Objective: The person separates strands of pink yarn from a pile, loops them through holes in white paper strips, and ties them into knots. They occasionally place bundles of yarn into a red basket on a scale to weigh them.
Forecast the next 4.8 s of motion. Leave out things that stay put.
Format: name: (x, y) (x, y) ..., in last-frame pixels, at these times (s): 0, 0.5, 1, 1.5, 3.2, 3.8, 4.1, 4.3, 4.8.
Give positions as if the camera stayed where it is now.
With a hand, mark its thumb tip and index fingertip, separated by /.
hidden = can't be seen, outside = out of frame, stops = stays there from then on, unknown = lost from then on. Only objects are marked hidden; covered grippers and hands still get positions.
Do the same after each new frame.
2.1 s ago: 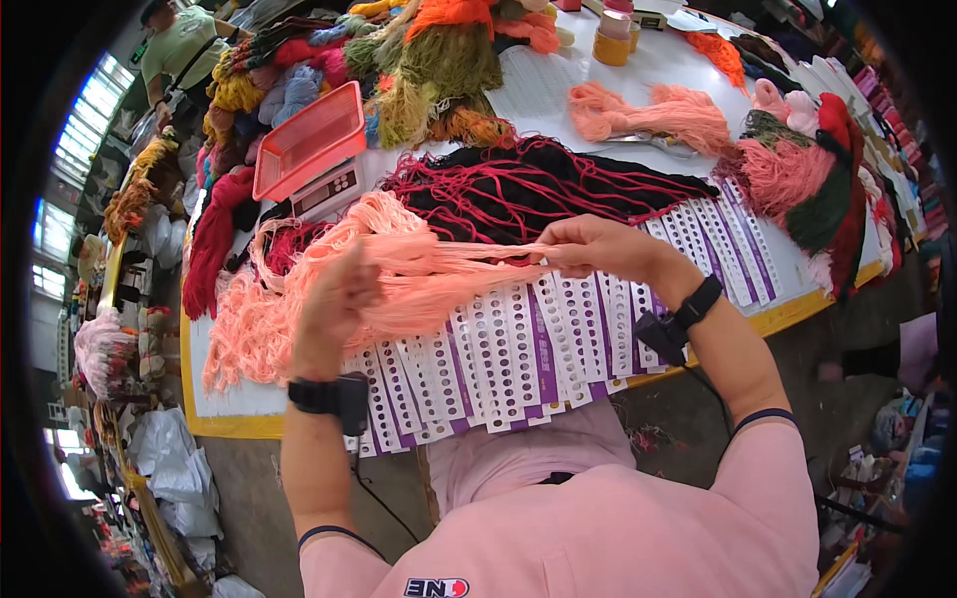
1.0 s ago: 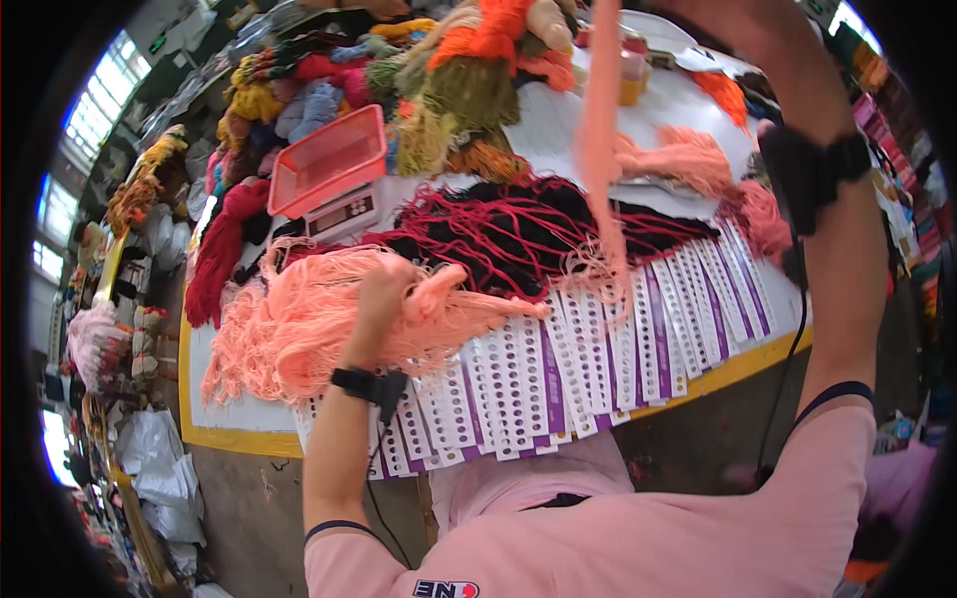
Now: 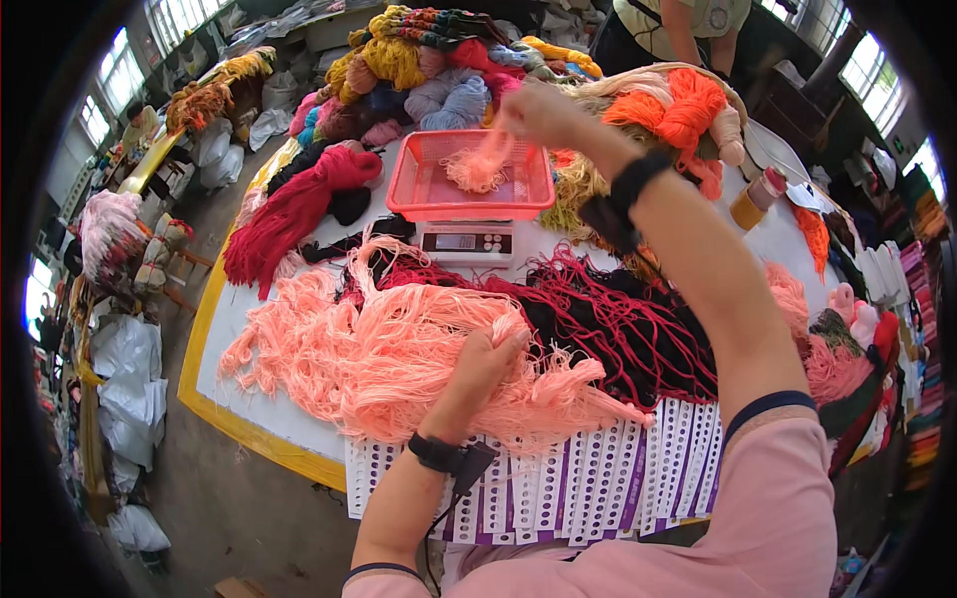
large pile of pink yarn: (374, 351) (372, 356) (372, 358) (371, 360) (477, 424) (484, 426) (451, 384) (345, 347) (492, 429)
small bundle of pink yarn strands: (478, 164) (476, 183) (476, 183) (477, 182) (732, 388) (731, 392) (710, 393) (735, 360) (719, 378)
left hand: (525, 333)/(525, 345) (516, 336)/(516, 350) (515, 337)/(516, 349) (510, 337)/(512, 349) (631, 416)/(627, 370) (624, 412)/(630, 387) (430, 313)/(442, 310) (194, 271)/(200, 264) (600, 349)/(616, 351)
right hand: (501, 122)/(507, 121) (539, 227)/(535, 193) (527, 216)/(526, 191) (515, 208)/(522, 200) (642, 421)/(646, 422) (657, 415)/(655, 424) (737, 384)/(716, 384) (774, 359)/(770, 357) (792, 324)/(791, 351)

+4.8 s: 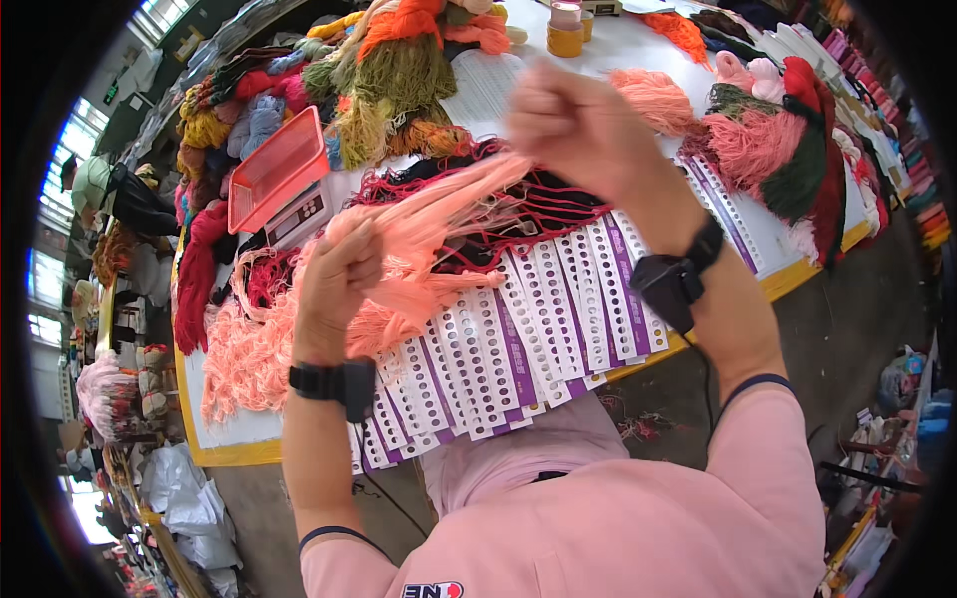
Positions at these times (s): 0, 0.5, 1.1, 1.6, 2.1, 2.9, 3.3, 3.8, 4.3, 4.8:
large pile of pink yarn: (284, 332) (327, 311) (342, 307) (345, 303) (346, 298) (355, 296) (370, 289) (367, 292) (367, 284) (309, 314)
small bundle of pink yarn strands: (464, 187) (699, 205) (684, 206) (677, 207) (671, 208) (665, 228) (667, 227) (670, 227) (651, 229) (407, 280)
left hand: (351, 229)/(380, 223) (455, 243)/(471, 246) (521, 269)/(512, 271) (529, 273)/(517, 271) (531, 269)/(516, 274) (505, 261)/(499, 280) (500, 259)/(513, 257) (539, 301)/(539, 285) (509, 270)/(526, 271) (242, 290)/(249, 284)
right hand: (532, 81)/(558, 108) (584, 211)/(582, 222) (553, 237)/(553, 250) (538, 263)/(544, 263) (540, 264)/(541, 260) (540, 275)/(542, 261) (539, 274)/(540, 258) (534, 263)/(541, 256) (536, 270)/(551, 261) (534, 272)/(535, 262)

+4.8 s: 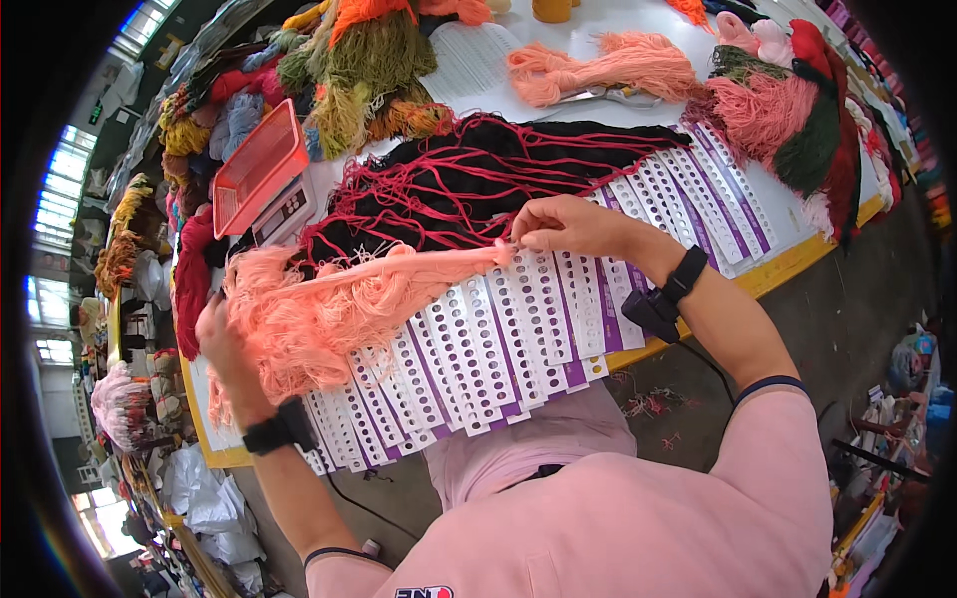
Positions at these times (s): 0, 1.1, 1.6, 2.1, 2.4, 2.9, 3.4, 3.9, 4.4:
large pile of pink yarn: (292, 321) (313, 295) (256, 344) (256, 344) (256, 344) (281, 336) (205, 438) (177, 457) (166, 452)
small bundle of pink yarn strands: (396, 269) (428, 245) (418, 279) (439, 245) (444, 251) (456, 278) stops
left hand: (229, 300)/(235, 292) (456, 265)/(452, 261) (346, 240)/(372, 231) (471, 271)/(454, 273) (459, 283)/(449, 281) (419, 248)/(427, 252) (394, 251)/(440, 234) (405, 286)/(414, 269) (391, 280)/(408, 263)
right hand: (524, 258)/(525, 245) (523, 260)/(527, 242) (514, 262)/(515, 250) (507, 227)/(508, 232) (511, 234)/(512, 236) (517, 225)/(496, 193) (424, 280)/(428, 278) (439, 285)/(440, 280) (452, 265)/(449, 261)

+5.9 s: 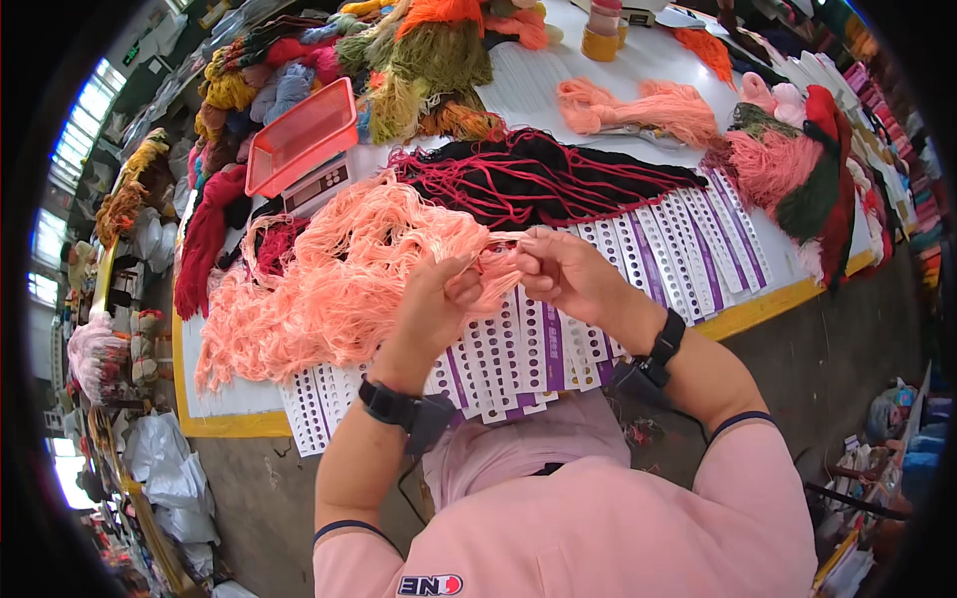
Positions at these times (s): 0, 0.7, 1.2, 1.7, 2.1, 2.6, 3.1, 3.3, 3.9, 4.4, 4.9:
large pile of pink yarn: (329, 284) (329, 298) (280, 300) (275, 306) (276, 307) (277, 301) (277, 301) (276, 300) (278, 301) (320, 284) (318, 283)
small bundle of pink yarn strands: (501, 241) (611, 191) (462, 46) (328, 115) (287, 146) (293, 143) (293, 141) (294, 141) (410, 66) (505, 175) (507, 171)
left hand: (456, 253)/(466, 244) (170, 327)/(168, 334) (350, 230)/(355, 240) (377, 237)/(382, 255) (376, 239)/(379, 258) (375, 238)/(379, 256) (374, 236)/(379, 256) (374, 236)/(378, 255) (275, 187)/(286, 178) (515, 244)/(522, 255) (505, 243)/(509, 258)
right hand: (530, 240)/(527, 248) (778, 160)/(778, 157) unknown

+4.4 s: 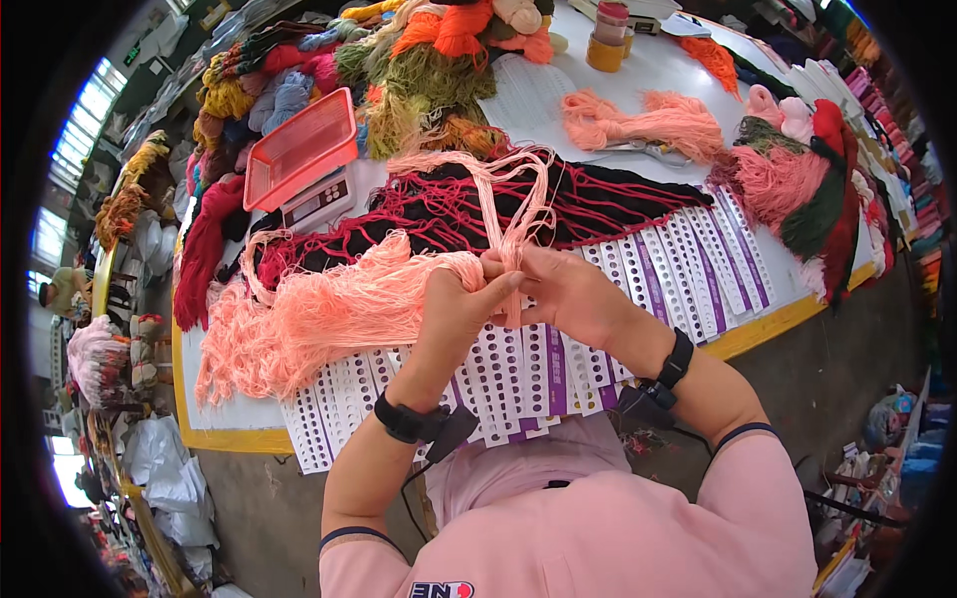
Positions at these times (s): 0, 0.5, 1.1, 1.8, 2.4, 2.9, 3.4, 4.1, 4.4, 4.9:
large pile of pink yarn: (317, 314) (316, 312) (314, 315) (281, 337) (257, 330) (255, 336) (262, 338) (255, 335) (257, 330) (261, 320)
small bundle of pink yarn strands: (505, 202) (508, 197) (507, 196) (637, 258) (499, 179) (444, 228) (454, 249) stops
left hand: (515, 273)/(522, 283) (505, 272)/(509, 286) (486, 259)/(499, 266) (120, 347)/(122, 349) (297, 252)/(306, 244) (311, 253)/(316, 241) (299, 254)/(298, 245) (284, 241)/(280, 228) (289, 236)/(287, 240) (343, 225)/(344, 209)
right hand: (533, 243)/(502, 260) (520, 256)/(507, 261) (534, 246)/(519, 251) (756, 171)/(748, 171) (577, 55)/(569, 79) (431, 178)/(437, 201) (422, 212)/(421, 227) stops

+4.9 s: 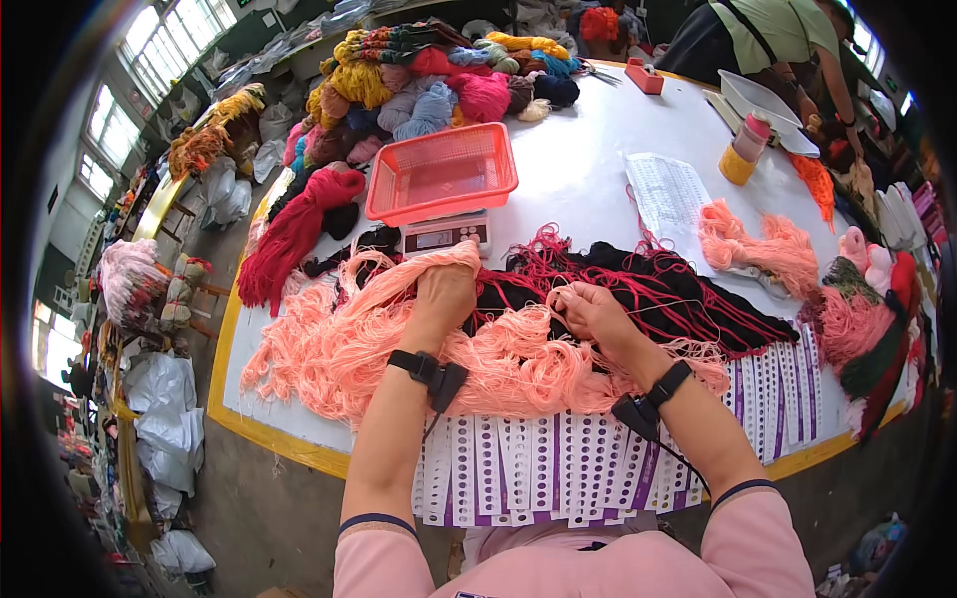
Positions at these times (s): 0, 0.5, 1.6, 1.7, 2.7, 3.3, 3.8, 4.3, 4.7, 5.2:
large pile of pink yarn: (351, 338) (356, 345) (365, 357) (377, 355) (352, 358) (354, 354) (345, 358) stops
small bundle of pink yarn strands: (592, 338) (590, 332) (731, 328) (745, 335) (389, 110) (424, 183) stops
left hand: (470, 270)/(474, 253) (475, 286)/(486, 274) (209, 310)/(216, 309) (217, 296)/(225, 293) (433, 295)/(450, 308) stops
right hand: (564, 293)/(555, 306) (565, 281)/(558, 297) (821, 245)/(820, 249) (829, 236)/(834, 244) outside (511, 207)/(506, 191) (531, 307)/(542, 293) (525, 282)/(539, 275) (523, 215)/(538, 214) (498, 199)/(493, 177)

